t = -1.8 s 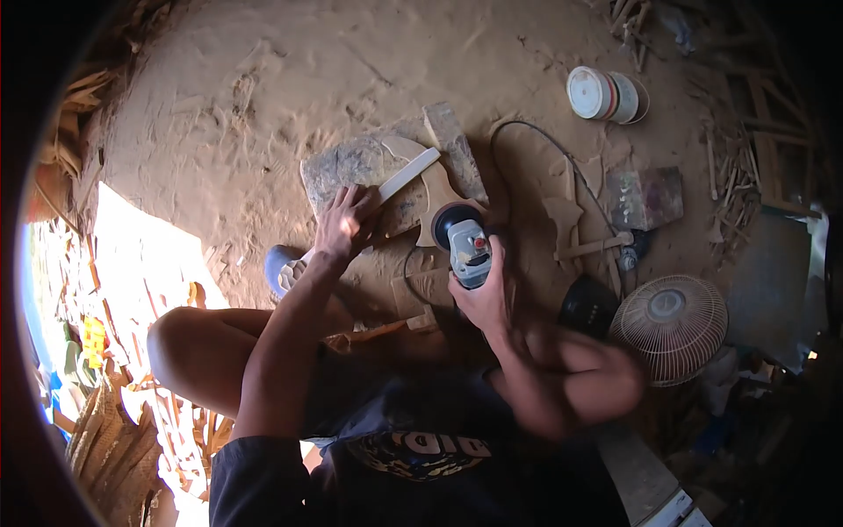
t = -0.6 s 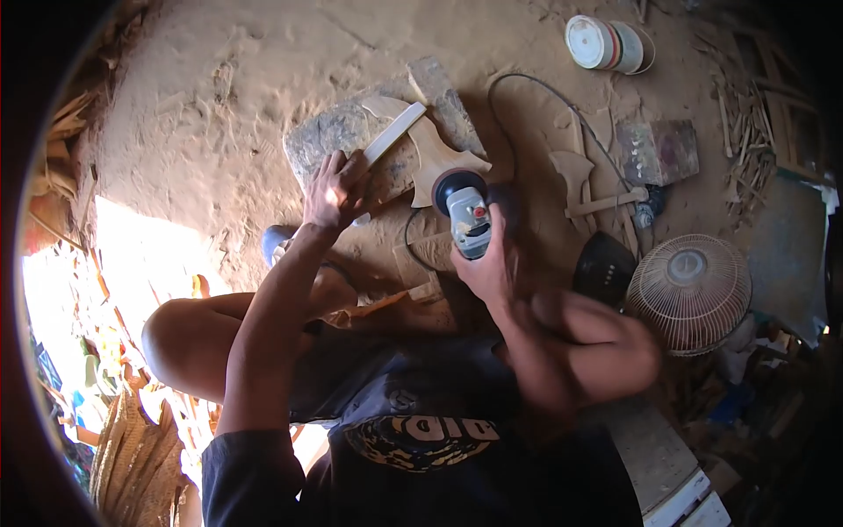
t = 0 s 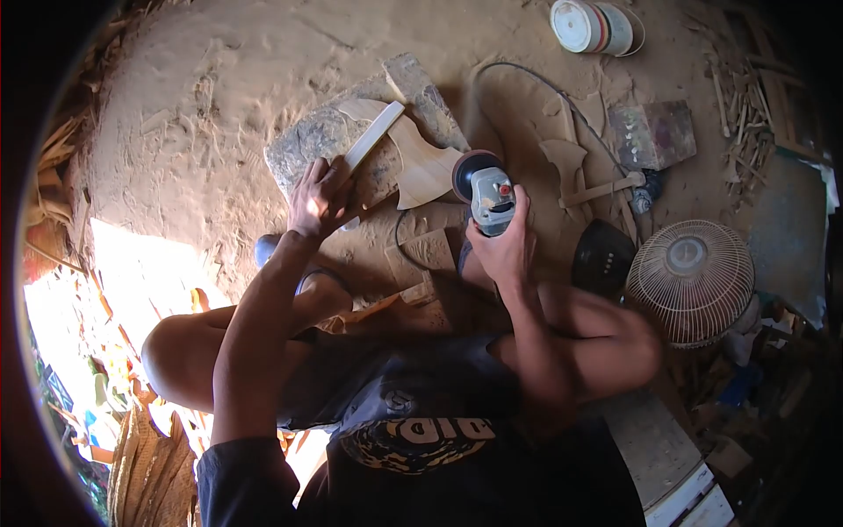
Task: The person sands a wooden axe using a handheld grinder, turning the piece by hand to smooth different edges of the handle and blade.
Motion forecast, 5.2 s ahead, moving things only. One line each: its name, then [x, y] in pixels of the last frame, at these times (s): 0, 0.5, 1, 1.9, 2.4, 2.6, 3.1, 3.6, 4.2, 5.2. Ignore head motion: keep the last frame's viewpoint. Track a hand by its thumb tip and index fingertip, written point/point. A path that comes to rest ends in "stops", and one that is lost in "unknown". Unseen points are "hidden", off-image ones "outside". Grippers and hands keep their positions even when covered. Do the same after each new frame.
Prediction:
wooden axe: [366, 142] [368, 138] [369, 139] [366, 139] [344, 124] [319, 152] [354, 208] stops
corded angle grinder: [493, 207] [458, 229] [510, 180] [487, 184] [528, 186] [519, 180] [369, 194] [343, 192] [358, 183] [381, 171]
left hand: [351, 187]/[348, 165] [350, 184]/[349, 163] [349, 184]/[346, 162] [347, 182]/[342, 161] [341, 166]/[329, 150] [345, 190]/[331, 187] [394, 238]/[392, 236] [392, 239]/[384, 233] stops
right hand: [474, 221]/[517, 184] [449, 247]/[481, 200] [490, 191]/[533, 158] [474, 200]/[510, 157] [498, 177]/[557, 141] [490, 174]/[563, 126] [354, 210]/[356, 136] [328, 204]/[323, 137] [342, 195]/[343, 132] [361, 181]/[367, 117]

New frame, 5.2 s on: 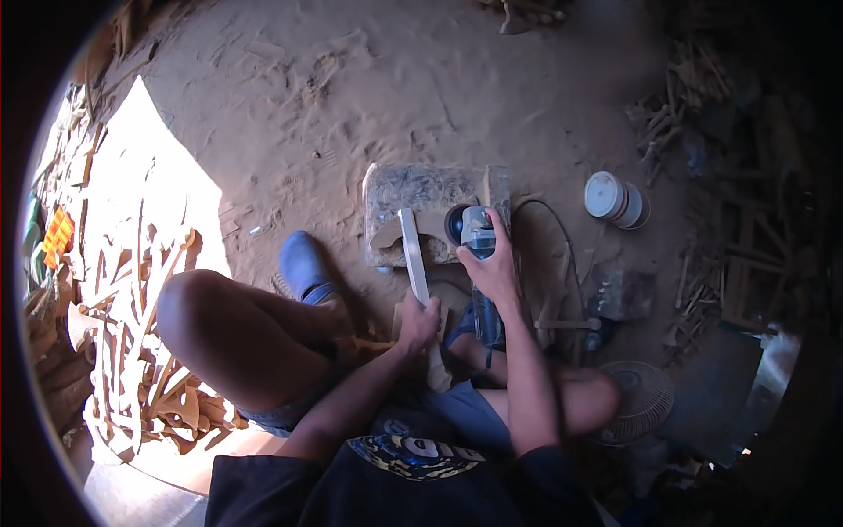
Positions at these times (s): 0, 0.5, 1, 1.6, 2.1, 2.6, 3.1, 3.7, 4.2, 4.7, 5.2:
wooden axe: [415, 258] [415, 257] [415, 256] [416, 189] [384, 205] [380, 208] stops
corded angle grinder: [481, 249] [469, 242] [450, 236] [573, 292] [555, 302] [498, 269] [493, 261] [497, 260] [480, 261] stops
left hand: [436, 299]/[427, 290] [437, 298]/[427, 291] [436, 298]/[428, 292] [428, 219]/[420, 210] [370, 231]/[366, 226] stops
right hand: [464, 248]/[490, 208] [453, 241]/[481, 198] [436, 236]/[460, 191] [569, 285]/[599, 250] [585, 278]/[562, 272] [479, 263]/[518, 239] [472, 255]/[511, 232] [477, 254]/[518, 229] [459, 253]/[500, 220] [453, 252]/[493, 218] [457, 255]/[494, 230]

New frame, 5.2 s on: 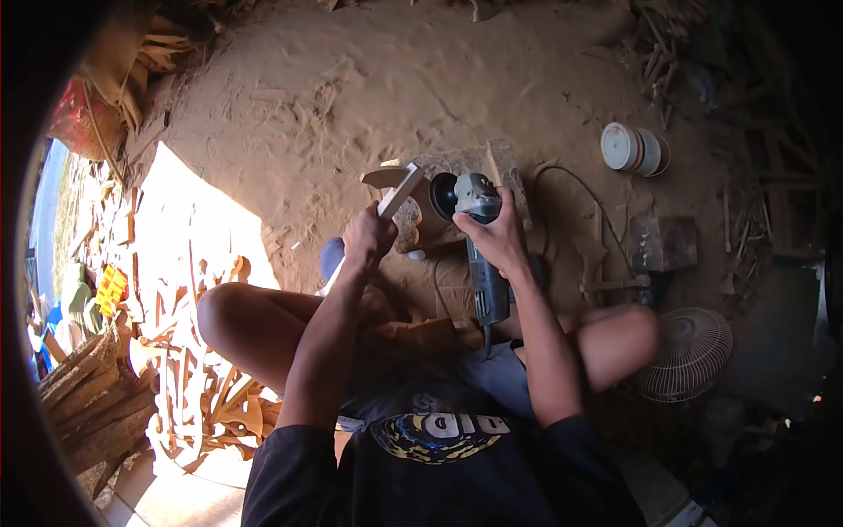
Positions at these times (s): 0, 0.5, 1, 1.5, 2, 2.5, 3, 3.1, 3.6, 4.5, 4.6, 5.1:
wooden axe: [394, 200] [394, 200] [393, 201] [393, 199] [388, 152] [404, 204] [403, 204] [403, 204] [403, 206] [402, 210] stops
corded angle grinder: [481, 223] [483, 230] [477, 224] [484, 221] [543, 210] [494, 232] [468, 235] [472, 238] [474, 239] [481, 222] [465, 215] [450, 213]
left hand: [383, 220]/[381, 211] [382, 220]/[381, 212] [384, 220]/[381, 210] [384, 219]/[381, 211] [399, 169]/[399, 174] [405, 216]/[411, 237] [406, 220]/[412, 236] [405, 220]/[411, 234] [406, 221]/[412, 235] [405, 226]/[411, 244] stops
right hand: [459, 217]/[495, 191] [460, 227]/[498, 192] [455, 219]/[490, 192] [470, 229]/[504, 188] [520, 216]/[569, 188] [479, 244]/[519, 202] [456, 250]/[486, 205] [458, 253]/[488, 209] [460, 255]/[493, 210] [465, 236]/[501, 192] [450, 231]/[485, 185] [435, 225]/[466, 177]

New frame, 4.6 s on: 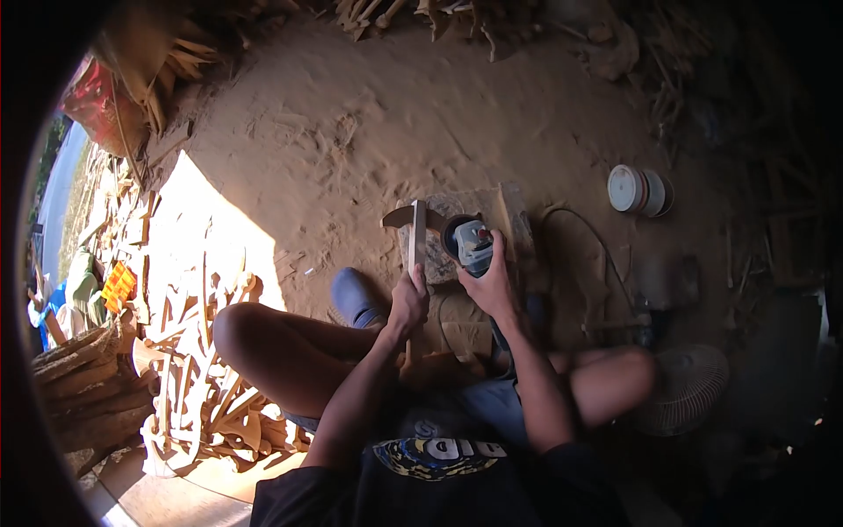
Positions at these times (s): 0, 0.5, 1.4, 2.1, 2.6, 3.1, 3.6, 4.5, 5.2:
wooden axe: [418, 248] [417, 249] [416, 251] [415, 250] [415, 252] [416, 253] [409, 230] [456, 236] [457, 241]
corded angle grinder: [476, 256] [461, 253] [465, 273] [494, 267] [466, 264] [469, 279] [565, 277] [525, 276] [499, 282]
left hand: [418, 265]/[422, 281] [417, 268]/[421, 282] [417, 268]/[421, 282] [414, 266]/[420, 290] [417, 268]/[421, 292] [417, 267]/[421, 290] [405, 265]/[403, 259] [436, 255]/[399, 240] [435, 256]/[397, 248]
right hand: [460, 270]/[495, 227] [447, 263]/[478, 219] [455, 286]/[486, 244] [477, 278]/[514, 240] [452, 277]/[487, 235] [461, 294]/[495, 251] [545, 276]/[592, 251] [506, 285]/[548, 251] [487, 294]/[519, 255]

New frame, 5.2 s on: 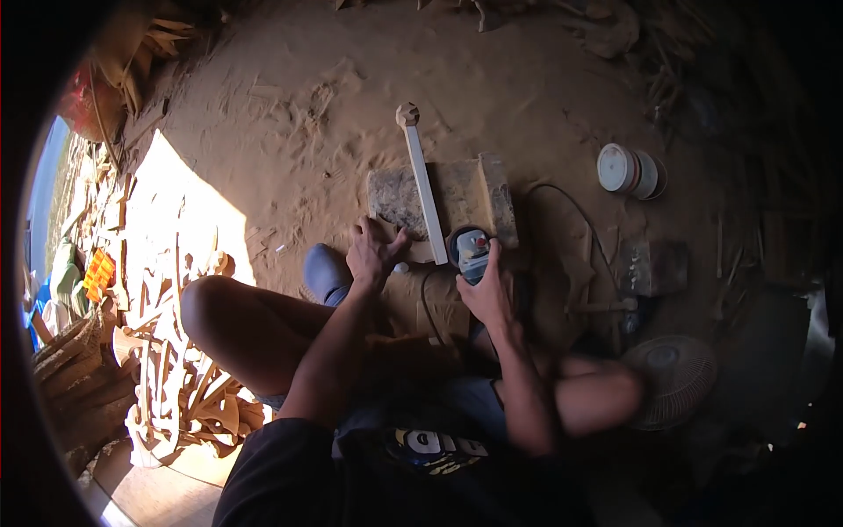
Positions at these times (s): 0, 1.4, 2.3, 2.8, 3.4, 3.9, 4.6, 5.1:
corded angle grinder: [474, 263] [492, 253] [465, 254] [459, 256] [458, 244] [476, 247] [501, 243] [492, 272]
left hand: [407, 233]/[367, 224] [403, 233]/[369, 225] [387, 224]/[360, 223] [392, 223]/[363, 221] [395, 225]/[367, 222] [394, 224]/[365, 224] [387, 219]/[361, 211] [406, 258]/[406, 240]
right hand: [460, 275]/[496, 234] [476, 261]/[515, 225] [455, 269]/[487, 224] [450, 272]/[482, 225] [453, 267]/[475, 219] [467, 261]/[496, 227] [488, 259]/[529, 223] [479, 290]/[518, 249]

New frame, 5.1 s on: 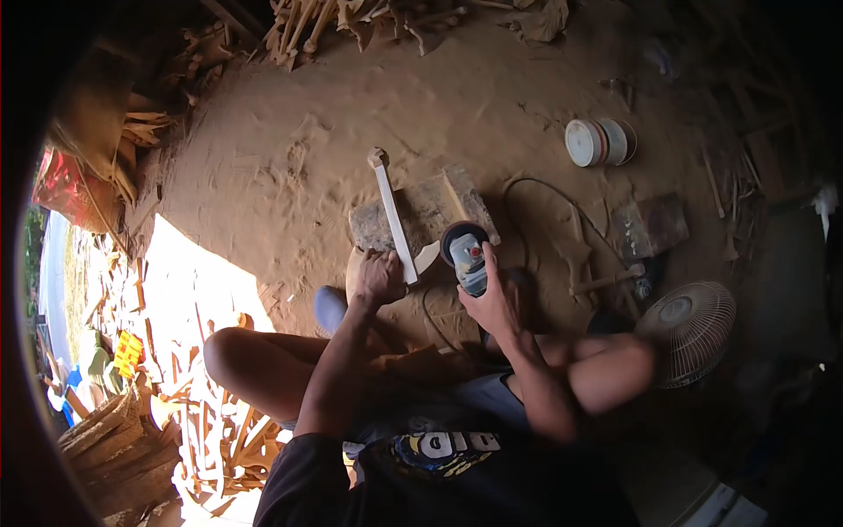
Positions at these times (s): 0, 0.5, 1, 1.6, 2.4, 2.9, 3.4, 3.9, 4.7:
wooden axe: [398, 240] [399, 242] [400, 242] [402, 244] [401, 242] [396, 238] [306, 193] [418, 267] [420, 267]
corded angle grinder: [470, 269] [442, 290] [439, 291] [453, 261] [489, 255] [522, 251] [577, 225] [529, 222] [426, 226]
left hand: [399, 279]/[395, 263] [398, 283]/[392, 278] [397, 283]/[393, 277] [393, 285]/[391, 279] [395, 286]/[392, 279] [394, 275]/[389, 265] [286, 195]/[277, 192] [392, 233]/[391, 239] [393, 230]/[392, 241]
right hand: [464, 288]/[487, 241] [448, 307]/[452, 262] [442, 312]/[444, 264] [450, 277]/[463, 229] [454, 253]/[473, 217] [501, 243]/[523, 208] [609, 206]/[577, 189] [508, 214]/[536, 181] [419, 240]/[424, 188]

